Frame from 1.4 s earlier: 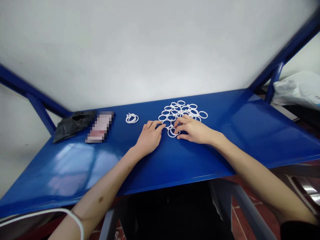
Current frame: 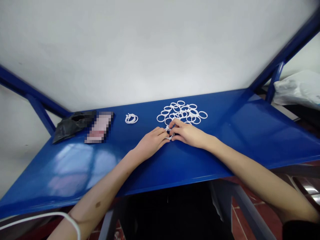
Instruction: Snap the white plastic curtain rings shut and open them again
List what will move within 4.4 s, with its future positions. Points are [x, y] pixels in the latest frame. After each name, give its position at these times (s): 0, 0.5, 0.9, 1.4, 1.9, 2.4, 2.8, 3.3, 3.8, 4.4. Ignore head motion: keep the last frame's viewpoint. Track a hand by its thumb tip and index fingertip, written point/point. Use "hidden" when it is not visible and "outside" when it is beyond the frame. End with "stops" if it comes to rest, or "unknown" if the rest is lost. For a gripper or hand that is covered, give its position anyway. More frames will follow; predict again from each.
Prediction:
bunch of white curtain rings: [169, 133] [168, 133] [168, 133] [167, 131] [128, 115] [128, 117] stops
bunch of white curtain rings: hidden hidden hidden hidden hidden [162, 118] [158, 126] [156, 127] [152, 121] [155, 120]
left hand: [170, 140]/[169, 140] [166, 139]/[169, 143] [166, 136]/[164, 141] [159, 134]/[162, 137] [132, 118]/[132, 120] [132, 118]/[131, 119] [156, 131]/[157, 130] [157, 131]/[155, 131] [152, 126]/[152, 127] [154, 127]/[154, 128]
right hand: [172, 137]/[171, 138] [170, 137]/[171, 139] [168, 137]/[172, 137] [168, 131]/[170, 134] [164, 125]/[164, 114] [161, 121]/[162, 121] [160, 128]/[159, 132] [157, 131]/[159, 132] [159, 126]/[159, 121] [159, 128]/[155, 121]

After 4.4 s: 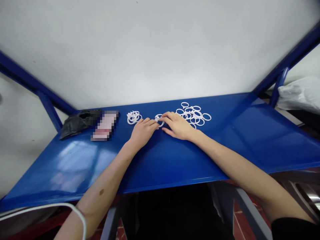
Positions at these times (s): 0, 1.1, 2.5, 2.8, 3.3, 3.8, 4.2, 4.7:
bunch of white curtain rings: [159, 121] [159, 123] [145, 119] [145, 120] [148, 124] stops
white plastic curtain ring: hidden hidden hidden [176, 123] [176, 123] [176, 123] [172, 130] [172, 131]
white plastic curtain ring: hidden hidden hidden hidden hidden [175, 124] [180, 115] [175, 128]
left hand: [158, 127]/[158, 129] [158, 127]/[157, 128] [142, 117]/[142, 112] [142, 120]/[133, 111] [150, 123]/[138, 112] [151, 120]/[146, 111] [169, 134]/[171, 132] [171, 137]/[171, 131]
right hand: [163, 128]/[159, 121] [162, 129]/[158, 125] [170, 116]/[166, 111] [178, 117]/[177, 113] [181, 126]/[178, 121] [177, 126]/[175, 126] [182, 116]/[181, 114] [175, 124]/[173, 128]

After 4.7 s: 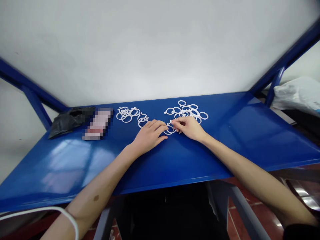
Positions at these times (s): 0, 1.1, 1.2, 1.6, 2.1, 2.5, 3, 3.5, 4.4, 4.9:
white plastic curtain ring: [169, 129] [166, 129] [166, 127] [144, 115] hidden hidden hidden hidden hidden hidden
white plastic curtain ring: [171, 127] [166, 127] [166, 126] [144, 114] hidden hidden hidden hidden hidden hidden
white plastic curtain ring: hidden hidden hidden hidden [188, 125] [179, 126] [170, 111] [165, 117] [167, 130] [137, 115]
left hand: [167, 136]/[168, 130] [165, 130]/[162, 134] [164, 129]/[163, 133] [145, 118]/[145, 120] [140, 117]/[134, 119] [157, 125]/[156, 123] [160, 128]/[158, 128] [161, 127]/[162, 124] [170, 134]/[166, 137] [138, 115]/[140, 118]
right hand: [172, 122]/[170, 127] [167, 131]/[170, 132] [168, 129]/[170, 131] [181, 116]/[178, 113] [193, 125]/[189, 124] [182, 131]/[180, 132] [172, 110]/[173, 114] [167, 122]/[167, 123] [173, 133]/[174, 137] [177, 122]/[176, 119]

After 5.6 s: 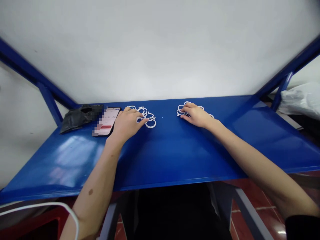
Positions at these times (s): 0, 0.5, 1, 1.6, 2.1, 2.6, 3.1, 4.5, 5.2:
bunch of white curtain rings: [182, 111] [177, 124] [184, 113] [174, 127] [173, 130] [171, 124] [142, 115] hidden hidden
left hand: [148, 119]/[143, 119] [171, 133]/[174, 129] [167, 130]/[172, 131] [168, 127]/[172, 128] [171, 134]/[168, 137] [170, 127]/[167, 130] [144, 116]/[144, 114] [170, 129]/[172, 129] [171, 129]/[177, 129]
right hand: [182, 115]/[180, 114] [180, 122]/[179, 129] [184, 117]/[181, 119] [174, 135]/[173, 136] [176, 134]/[177, 136] [176, 129]/[173, 129] [199, 115]/[198, 110] [186, 121]/[186, 121] [184, 122]/[183, 122]

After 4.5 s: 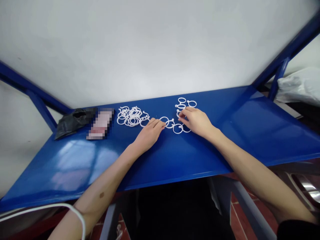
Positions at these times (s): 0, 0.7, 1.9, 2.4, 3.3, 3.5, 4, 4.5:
bunch of white curtain rings: [166, 123] [170, 124] [163, 127] [163, 125] [143, 112] [139, 115] hidden hidden
white plastic curtain ring: hidden hidden hidden hidden [184, 128] [184, 128] [176, 130] [170, 128]
white plastic curtain ring: hidden hidden hidden hidden hidden hidden [196, 116] [188, 115]
left hand: [164, 127]/[166, 127] [165, 128]/[172, 127] [163, 132]/[162, 133] [161, 127]/[160, 133] [143, 116]/[146, 116] [140, 116]/[140, 117] [172, 135]/[171, 130] [170, 132]/[169, 134]
right hand: [180, 118]/[180, 118] [178, 119]/[177, 119] [165, 130]/[167, 131] [166, 129]/[166, 129] [177, 116]/[173, 111] [185, 114]/[183, 114] [177, 125]/[178, 127] [184, 113]/[186, 116]

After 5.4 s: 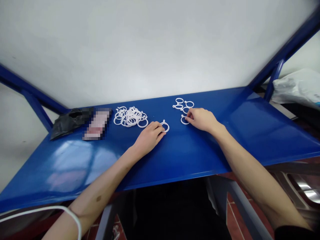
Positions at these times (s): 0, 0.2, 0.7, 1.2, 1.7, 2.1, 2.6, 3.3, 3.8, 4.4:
white plastic curtain ring: [165, 127] [165, 127] [165, 127] [162, 128] [162, 126] [149, 113] hidden hidden hidden hidden
white plastic curtain ring: [165, 127] [165, 127] [165, 127] [162, 128] [162, 126] [149, 113] hidden hidden hidden hidden
white plastic curtain ring: [185, 120] [180, 122] [167, 126] [163, 127] [162, 125] [150, 113] hidden hidden hidden hidden
white plastic curtain ring: [178, 107] [178, 107] [178, 107] [178, 107] [178, 107] hidden hidden [172, 130] [165, 128] [168, 130]
white plastic curtain ring: [186, 111] [186, 111] [186, 111] [186, 111] [186, 111] [186, 111] [186, 111] [186, 111] [186, 111] [177, 130]
white plastic curtain ring: [190, 104] [190, 104] [190, 104] [190, 104] [190, 104] hidden hidden [186, 123] [184, 132] [177, 129]
white plastic curtain ring: [179, 101] [179, 101] [179, 101] [179, 101] [179, 101] [179, 101] [178, 105] [177, 118] stops
left hand: [165, 132]/[165, 132] [165, 133]/[167, 128] [164, 131]/[166, 130] [162, 130]/[160, 133] [159, 127]/[159, 131] [150, 119]/[152, 120] [150, 119]/[150, 114] [169, 135]/[169, 133] [164, 132]/[164, 132] [163, 132]/[166, 134]
right hand: [187, 118]/[189, 118] [183, 120]/[185, 121] [169, 124]/[172, 127] [164, 132]/[167, 132] [166, 128]/[167, 130] [175, 111]/[172, 107] [175, 111]/[177, 106] [189, 126]/[186, 124] [189, 130]/[190, 137] [180, 134]/[180, 135]

